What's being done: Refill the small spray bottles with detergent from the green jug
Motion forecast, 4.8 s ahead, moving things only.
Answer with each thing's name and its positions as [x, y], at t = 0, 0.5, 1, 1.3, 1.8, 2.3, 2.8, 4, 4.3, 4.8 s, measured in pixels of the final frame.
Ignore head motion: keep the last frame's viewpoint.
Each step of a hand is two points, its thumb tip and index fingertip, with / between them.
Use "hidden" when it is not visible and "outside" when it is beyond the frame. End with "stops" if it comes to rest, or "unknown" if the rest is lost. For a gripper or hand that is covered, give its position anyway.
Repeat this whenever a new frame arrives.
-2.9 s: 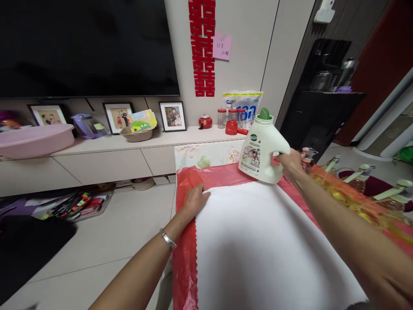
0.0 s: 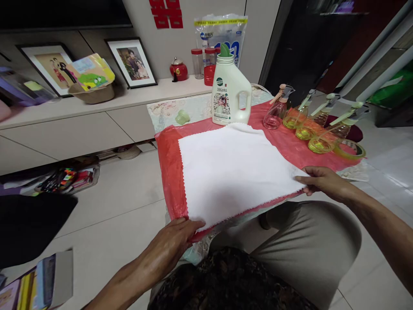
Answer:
pale green detergent jug: [229, 95] [229, 95] [229, 95] [229, 95] [229, 95] [226, 94] [232, 83] [238, 125] [241, 123] [239, 127]
left hand: [192, 238]/[206, 225] [205, 224]/[212, 226] [210, 236]/[210, 240] [223, 185]/[227, 182] [232, 163]/[231, 151] [233, 162]/[231, 150] [227, 157]/[225, 148] [223, 151]/[205, 127] [240, 120]/[215, 87] [242, 124]/[221, 109]
right hand: [293, 179]/[303, 179] [294, 180]/[309, 184] [297, 186]/[308, 187] [278, 143]/[278, 148] [247, 125]/[252, 124] [241, 96]/[244, 96] [247, 83]/[248, 88] [342, 124]/[348, 123] [332, 126]/[339, 124] [324, 128]/[339, 122]

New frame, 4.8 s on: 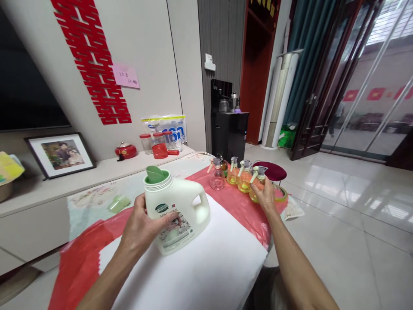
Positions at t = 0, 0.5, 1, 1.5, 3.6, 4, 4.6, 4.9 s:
yellow spray bottle: [257, 190] [254, 190] [187, 278] [184, 279] outside outside [223, 255] [222, 192]
grey and green spray head with tube: [260, 172] [265, 166] [190, 220] [181, 228] hidden hidden outside [52, 234]
left hand: [175, 209]/[155, 196] [172, 219]/[141, 202] [204, 293]/[171, 259] [201, 299]/[175, 260] outside outside [24, 240]/[46, 235] [75, 233]/[85, 228]
right hand: [251, 183]/[259, 176] [251, 180]/[257, 173] [172, 286]/[177, 243] [184, 257]/[179, 236] outside outside [220, 286]/[220, 218] [214, 214]/[219, 170]

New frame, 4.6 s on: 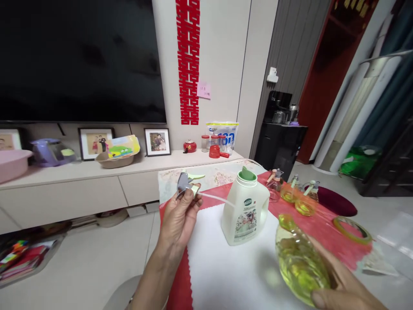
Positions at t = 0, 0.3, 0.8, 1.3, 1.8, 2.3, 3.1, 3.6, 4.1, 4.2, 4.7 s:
yellow spray bottle: [301, 263] [306, 203] [284, 180] [279, 172] [274, 169] [272, 168] [271, 168] [271, 166] [271, 163] stops
grey and green spray head with tube: [187, 183] [187, 193] [191, 206] [197, 206] stops
left hand: [194, 191]/[190, 192] [193, 197]/[191, 196] [192, 208]/[193, 208] [198, 210]/[199, 215] stops
right hand: [314, 288]/[292, 228] [302, 221]/[300, 181] [282, 193]/[279, 160] [279, 184]/[272, 155] [277, 179]/[267, 153] [277, 176]/[264, 152] [278, 173]/[261, 151] [282, 171]/[261, 151] [280, 169]/[262, 148] [280, 168]/[262, 148] [284, 166]/[263, 147]

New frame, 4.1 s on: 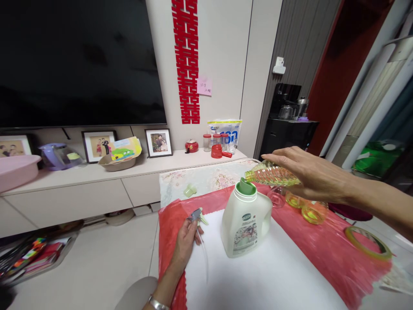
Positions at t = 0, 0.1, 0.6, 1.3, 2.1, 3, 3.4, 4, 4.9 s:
yellow spray bottle: [274, 175] [274, 175] [276, 173] [276, 171] [276, 170] [273, 170] [272, 170] [267, 167] [265, 172]
right hand: [284, 181]/[263, 158] [285, 180]/[264, 157] [289, 178]/[265, 156] [292, 177]/[265, 156] [296, 174]/[263, 155] [288, 171]/[259, 156] [283, 169]/[259, 157] [281, 164]/[255, 158] [282, 172]/[259, 160]

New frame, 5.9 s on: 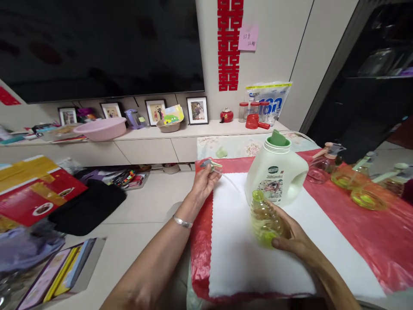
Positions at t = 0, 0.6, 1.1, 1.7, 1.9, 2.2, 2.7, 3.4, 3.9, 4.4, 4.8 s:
yellow spray bottle: [267, 221] [264, 226] [263, 223] [263, 221] [263, 221] [263, 222] [260, 221] [259, 218] [256, 215] stops
grey and green spray head with tube: [208, 164] [195, 170] [231, 187] [230, 190] [231, 191] [233, 191] [225, 192] [221, 190] stops
left hand: [212, 163]/[213, 168] [199, 174]/[201, 175] [240, 198]/[237, 190] [242, 203]/[238, 194] [243, 204]/[240, 194] [244, 206]/[243, 197] [237, 201]/[234, 196] [231, 199]/[229, 195] stops
right hand: [274, 240]/[262, 200] [270, 246]/[259, 205] [269, 238]/[261, 202] [272, 229]/[264, 203] [272, 230]/[264, 203] [274, 228]/[262, 204] [282, 228]/[267, 197] [268, 235]/[265, 198] [271, 222]/[265, 199] [272, 217]/[264, 201] [268, 227]/[261, 201]

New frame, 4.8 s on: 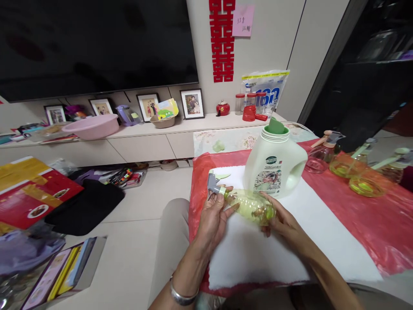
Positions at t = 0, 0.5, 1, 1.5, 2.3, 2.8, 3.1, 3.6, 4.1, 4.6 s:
yellow spray bottle: [253, 208] [252, 211] [254, 208] [253, 210] [253, 206] [253, 208] [256, 209] [246, 209] [227, 155] [235, 152]
grey and green spray head with tube: [214, 183] [214, 185] [216, 188] [216, 186] [213, 186] [214, 187] [216, 186] [212, 182] [224, 133] [240, 132]
left hand: [225, 192]/[224, 188] [226, 193]/[224, 189] [227, 194]/[224, 189] [228, 196]/[227, 190] [226, 193]/[222, 190] [226, 193]/[223, 188] [228, 195]/[225, 189] [244, 204]/[224, 186] [234, 155]/[228, 143] [241, 157]/[232, 145]
right hand: [266, 219]/[259, 194] [264, 224]/[258, 194] [275, 204]/[265, 192] [273, 207]/[258, 200] [267, 211]/[264, 192] [268, 216]/[258, 197] [272, 221]/[257, 198] [255, 230]/[252, 199] [258, 217]/[255, 207] [260, 219]/[255, 209]

